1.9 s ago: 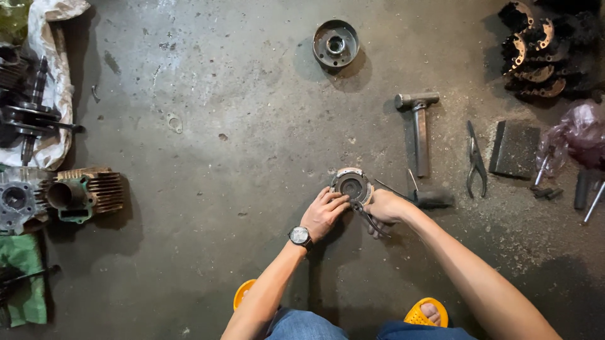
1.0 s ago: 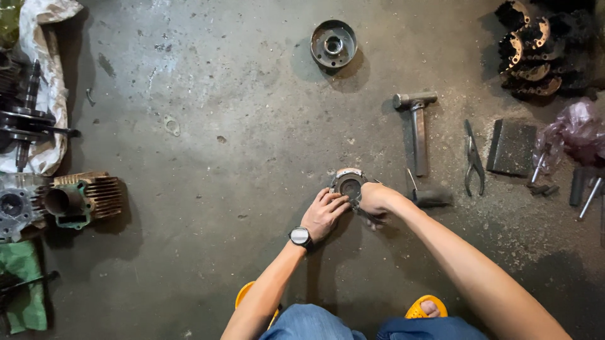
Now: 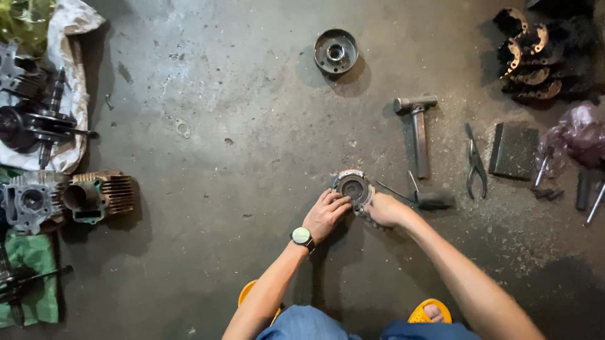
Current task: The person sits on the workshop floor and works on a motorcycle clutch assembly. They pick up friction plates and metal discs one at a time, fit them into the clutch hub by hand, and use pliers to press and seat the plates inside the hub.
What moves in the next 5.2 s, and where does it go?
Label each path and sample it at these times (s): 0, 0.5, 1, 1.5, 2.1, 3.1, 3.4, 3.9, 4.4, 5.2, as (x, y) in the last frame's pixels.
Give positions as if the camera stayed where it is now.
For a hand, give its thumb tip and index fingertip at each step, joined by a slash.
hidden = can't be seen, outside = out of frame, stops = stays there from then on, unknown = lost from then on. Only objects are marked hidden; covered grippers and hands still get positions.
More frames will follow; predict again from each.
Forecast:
dark-handled metal pliers: (367, 216) (360, 201) (366, 203) (365, 197) (347, 191) (340, 192) (352, 197) (389, 203) (365, 223) (363, 211)
left hand: (341, 214)/(349, 204) (326, 166)/(324, 161) (340, 156)/(337, 149) (338, 154)/(336, 148) (318, 179)/(321, 172) (329, 189)/(326, 185) (320, 191)/(317, 186) (367, 208)/(344, 165) (345, 213)/(353, 170) (349, 203)/(349, 161)
right hand: (364, 209)/(368, 208) (359, 210)/(362, 207) (358, 209)/(357, 213) (358, 200)/(359, 209) (347, 192)/(348, 206) (341, 194)/(346, 208) (352, 193)/(354, 205) (384, 205)/(384, 211) (363, 228)/(372, 236) (358, 214)/(363, 218)

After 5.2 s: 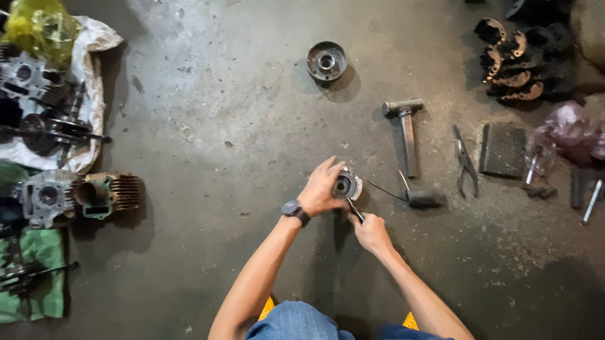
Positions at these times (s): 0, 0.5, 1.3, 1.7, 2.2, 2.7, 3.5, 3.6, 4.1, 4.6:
dark-handled metal pliers: (356, 212) (354, 212) (354, 213) (354, 214) (352, 216) (350, 216) (353, 217) (352, 215) (367, 222) (363, 224)
left hand: (341, 203)/(341, 161) (306, 191)/(301, 190) (313, 171)/(318, 168) (326, 205)/(328, 196) (335, 225)/(340, 216) (336, 201)/(335, 200) (341, 212)/(338, 199) (339, 210)/(338, 197) (337, 214)/(338, 202) (333, 217)/(340, 209)
right hand: (352, 215)/(357, 220) (348, 212)/(356, 224) (346, 214)/(356, 225) (346, 217)/(353, 224) (349, 220)/(354, 225) (345, 220)/(352, 227) (349, 219)/(354, 225) (349, 219)/(354, 225) (364, 220)/(363, 226) (361, 211)/(362, 223)

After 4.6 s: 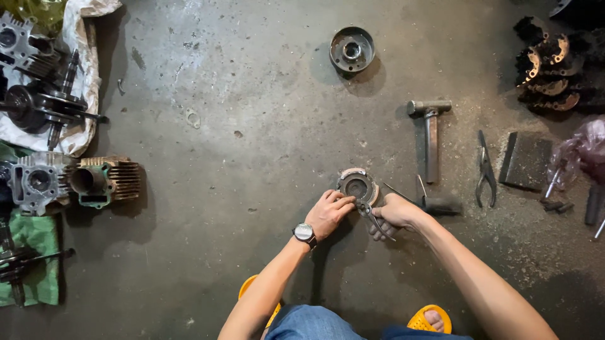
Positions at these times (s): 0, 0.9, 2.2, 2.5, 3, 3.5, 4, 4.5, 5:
dark-handled metal pliers: (374, 221) (374, 219) (389, 188) (376, 186) (356, 175) (353, 180) (355, 181) (374, 184) (388, 201)
left hand: (344, 213)/(351, 205) (343, 216)/(356, 205) (341, 158)/(339, 151) (347, 156)/(344, 150) (327, 156)/(331, 152) (340, 170)/(339, 167) (345, 176)/(344, 171) (313, 183)/(313, 178) (366, 209)/(356, 164)
right hand: (373, 209)/(373, 220) (368, 209)/(369, 216) (375, 188)/(373, 194) (366, 189)/(364, 196) (361, 173)/(360, 182) (354, 185)/(354, 189) (356, 185)/(359, 193) (375, 186)/(371, 191) (385, 204)/(387, 207)

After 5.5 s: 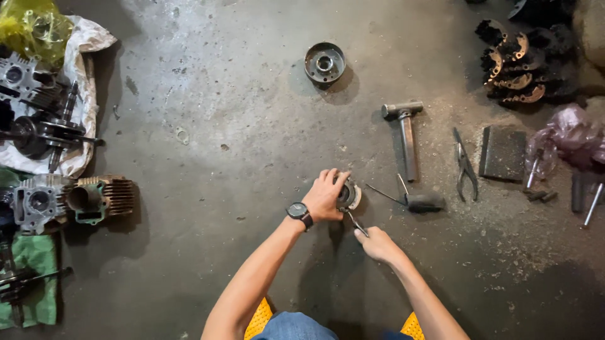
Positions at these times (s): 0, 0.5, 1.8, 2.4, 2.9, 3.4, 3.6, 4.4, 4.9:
left hand: (338, 213)/(348, 172) (342, 210)/(348, 165) (309, 190)/(306, 192) (317, 194)/(320, 193) (335, 197)/(336, 192) (342, 199)/(340, 199) (342, 200)/(341, 197) (342, 211)/(340, 200) (334, 217)/(339, 206)
right hand: (357, 232)/(367, 243) (351, 224)/(360, 228) (349, 218)/(360, 229) (349, 218)/(356, 226) (351, 220)/(358, 227) (350, 222)/(357, 228) (351, 222)/(358, 227) (354, 224)/(360, 232) (362, 215)/(362, 221)

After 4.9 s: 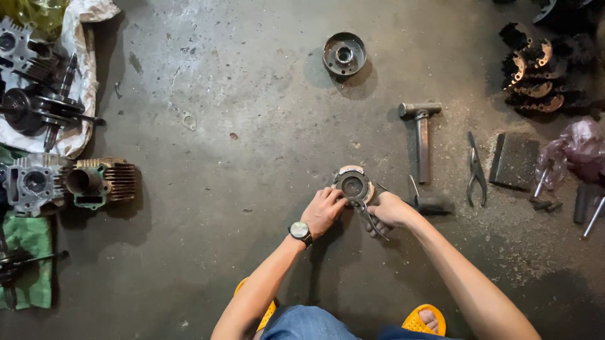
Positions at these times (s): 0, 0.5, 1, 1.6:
right hand: (368, 208)/(367, 214) (367, 207)/(375, 201) (371, 204)/(373, 210) (369, 211)/(371, 209)

